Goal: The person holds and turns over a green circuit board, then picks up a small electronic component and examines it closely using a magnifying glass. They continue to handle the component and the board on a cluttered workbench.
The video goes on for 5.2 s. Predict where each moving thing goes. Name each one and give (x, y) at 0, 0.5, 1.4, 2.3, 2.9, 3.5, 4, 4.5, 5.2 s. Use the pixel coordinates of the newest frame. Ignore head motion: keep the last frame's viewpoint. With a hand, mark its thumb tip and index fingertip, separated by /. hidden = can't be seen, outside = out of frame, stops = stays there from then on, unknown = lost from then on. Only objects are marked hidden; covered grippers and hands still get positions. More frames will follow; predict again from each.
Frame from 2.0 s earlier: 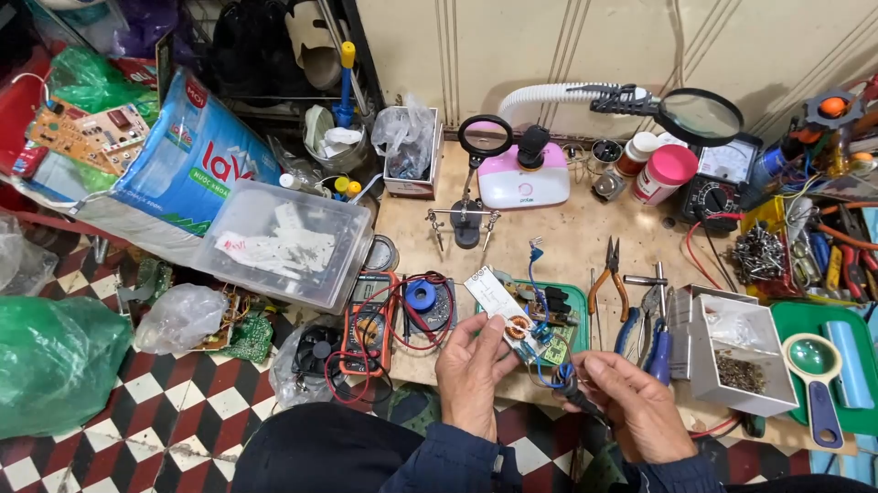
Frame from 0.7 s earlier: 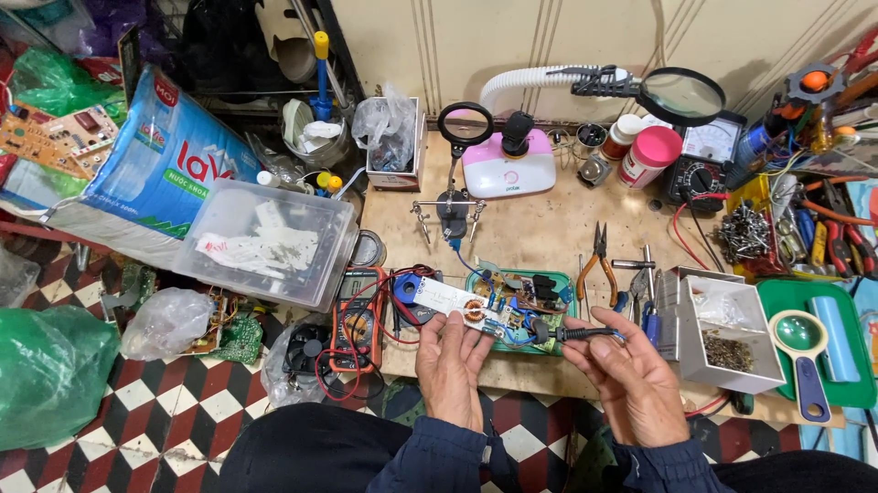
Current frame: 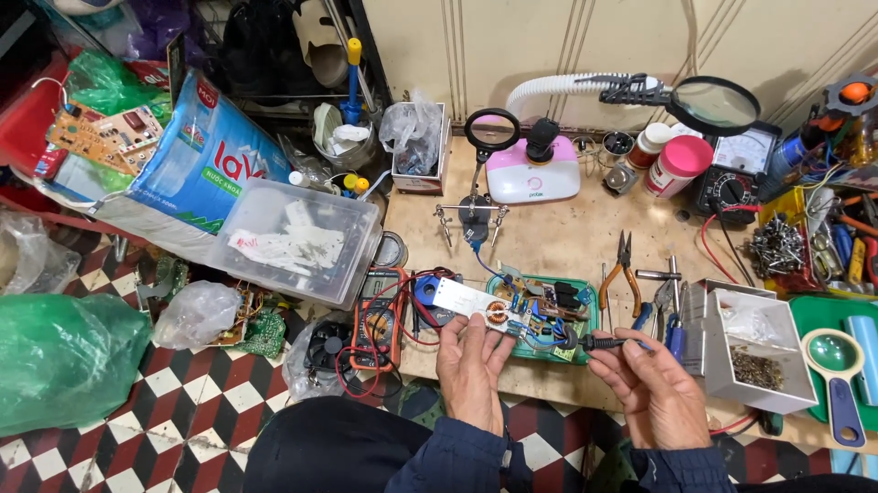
green and white circuit board with copper coil and attached wires: (491, 311) (491, 311) (495, 313) (500, 314) (503, 315) (506, 315) (510, 316) (530, 325) (566, 316)
left hand: (473, 320)/(471, 319) (473, 321)/(469, 319) (476, 320)/(470, 315) (479, 319)/(480, 320) (484, 320)/(482, 318) (485, 322)/(484, 322) (490, 322)/(490, 324) (511, 330)/(511, 328) (539, 338)/(542, 325)
right hand: (629, 348)/(618, 335) (623, 350)/(615, 336) (612, 351)/(601, 339) (612, 350)/(600, 340) (611, 352)/(603, 340) (617, 352)/(618, 339) (622, 361)/(647, 325) (549, 375)/(566, 332) (605, 355)/(584, 346)

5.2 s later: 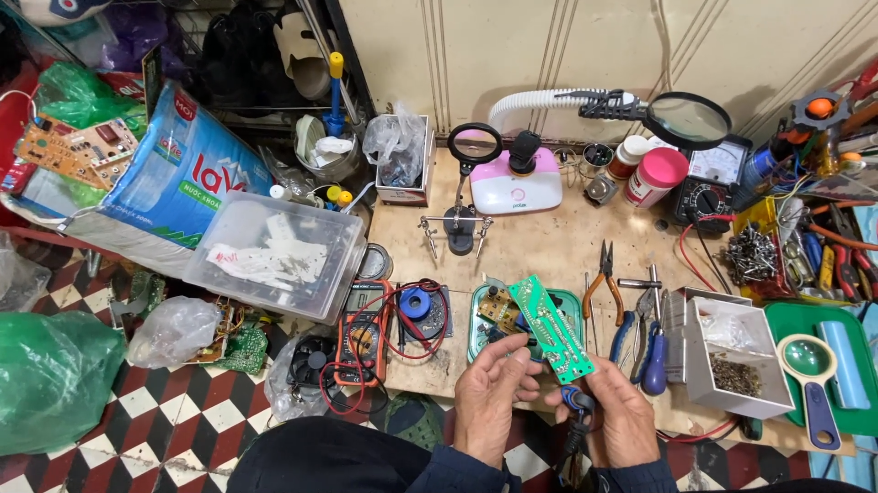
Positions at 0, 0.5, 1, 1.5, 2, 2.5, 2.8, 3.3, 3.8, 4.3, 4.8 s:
green and white circuit board with copper coil and attached wires: (550, 329) (545, 334) (547, 335) (545, 335) (543, 334) (530, 331) (529, 331) (523, 333) (522, 333) (524, 332) (548, 324)
left hand: (524, 353)/(527, 339) (538, 362)/(533, 345) (541, 365)/(535, 345) (540, 363)/(535, 345) (537, 362)/(533, 345) (529, 355)/(528, 335) (522, 352)/(534, 335) (526, 353)/(530, 339) (527, 355)/(531, 340) (517, 351)/(529, 339) (534, 361)/(535, 337)
right hand: (589, 368)/(569, 358) (584, 371)/(565, 358) (581, 372)/(560, 359) (582, 371)/(563, 358) (583, 370)/(562, 360) (562, 379)/(562, 356) (552, 381)/(557, 355) (542, 386)/(550, 357) (538, 387)/(547, 356) (541, 389)/(550, 355) (582, 371)/(573, 354)

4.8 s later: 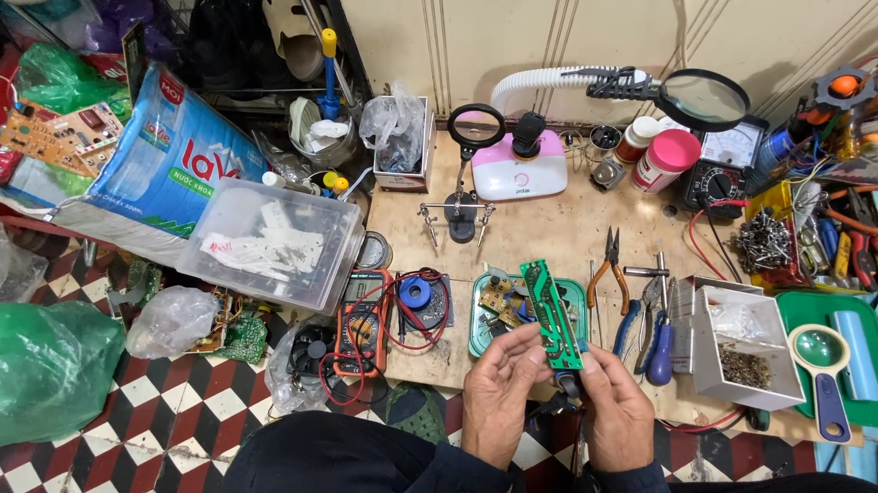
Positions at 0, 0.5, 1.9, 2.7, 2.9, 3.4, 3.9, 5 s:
green and white circuit board with copper coil and attached wires: (551, 315) (557, 316) (554, 321) (543, 329) (538, 331) stops
left hand: (537, 353)/(538, 328) (540, 353)/(530, 323) (541, 355)/(537, 325) (532, 351)/(523, 330) (533, 349)/(521, 333) (532, 351)/(523, 343) stops
right hand: (587, 362)/(577, 344) (593, 364)/(577, 343) (589, 367)/(574, 347) (584, 368)/(570, 349) (579, 368)/(562, 351) stops

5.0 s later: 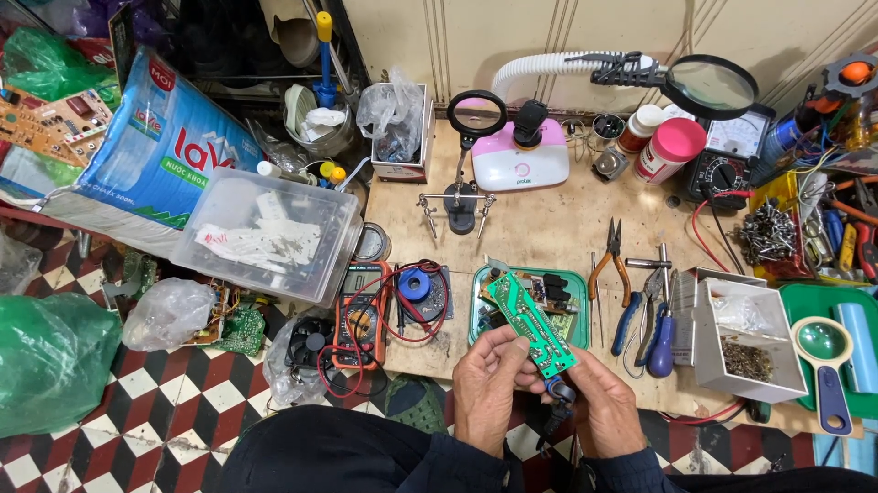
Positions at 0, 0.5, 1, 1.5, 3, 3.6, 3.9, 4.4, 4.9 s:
green and white circuit board with copper coil and attached wires: (531, 325) (525, 323) (496, 334) (499, 334) (477, 334) (473, 334) (471, 333) stops
left hand: (524, 341)/(520, 334) (519, 339)/(518, 334) (476, 332)/(495, 325) (478, 332)/(469, 324) (457, 336)/(447, 331) (455, 337)/(447, 327) (453, 336)/(440, 331) (448, 338)/(437, 330) (444, 339)/(436, 324)
right hand: (571, 361)/(557, 343) (569, 361)/(552, 343) (517, 382)/(524, 341) (515, 381)/(552, 325) (567, 362)/(566, 357) (551, 375)/(563, 358) (551, 375)/(569, 360) (576, 365)/(578, 352) (581, 361)/(578, 353)

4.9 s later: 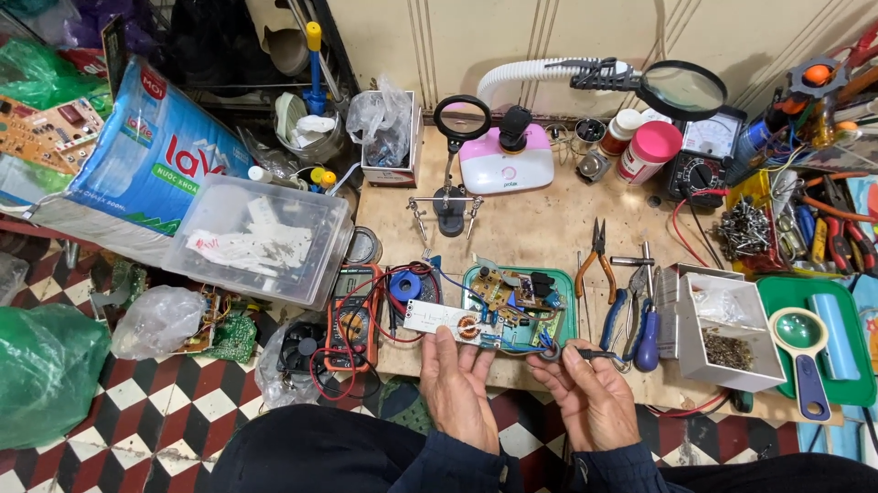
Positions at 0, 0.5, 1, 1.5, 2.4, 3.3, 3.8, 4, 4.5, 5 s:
green and white circuit board with copper coil and attached wires: (460, 325) (465, 325) (475, 331) (485, 335) (496, 334) (496, 334) (495, 334) stops
left hand: (437, 334)/(428, 322) (445, 333)/(443, 315) (455, 338)/(449, 328) (469, 340)/(460, 332) (474, 339)/(470, 332) (475, 341)/(469, 327) (473, 342)/(471, 336) (472, 341)/(466, 331) (473, 340)/(470, 334) (467, 338)/(459, 321)
right hand: (570, 353)/(567, 346) (575, 354)/(569, 344) (581, 352)/(578, 342) (589, 351)/(592, 346) (597, 347)/(597, 328) (575, 358)/(599, 340) (568, 364)/(590, 345) (565, 366)/(590, 345) (569, 365)/(587, 353) (573, 363)/(594, 353)

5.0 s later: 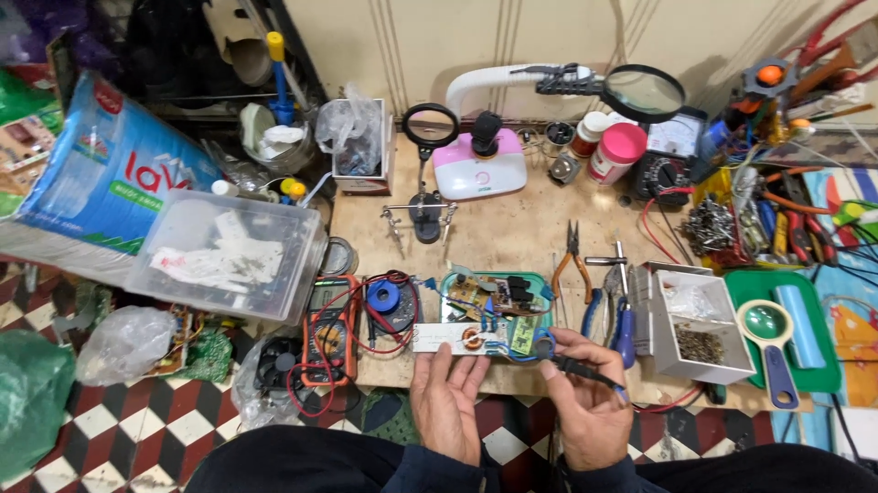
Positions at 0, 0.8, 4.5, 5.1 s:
green and white circuit board with copper coil and attached wires: (465, 338) (471, 339) (491, 243) (491, 243)
right hand: (547, 367)/(567, 356) (560, 358)/(571, 351) (622, 130)/(635, 139) (649, 132)/(644, 140)

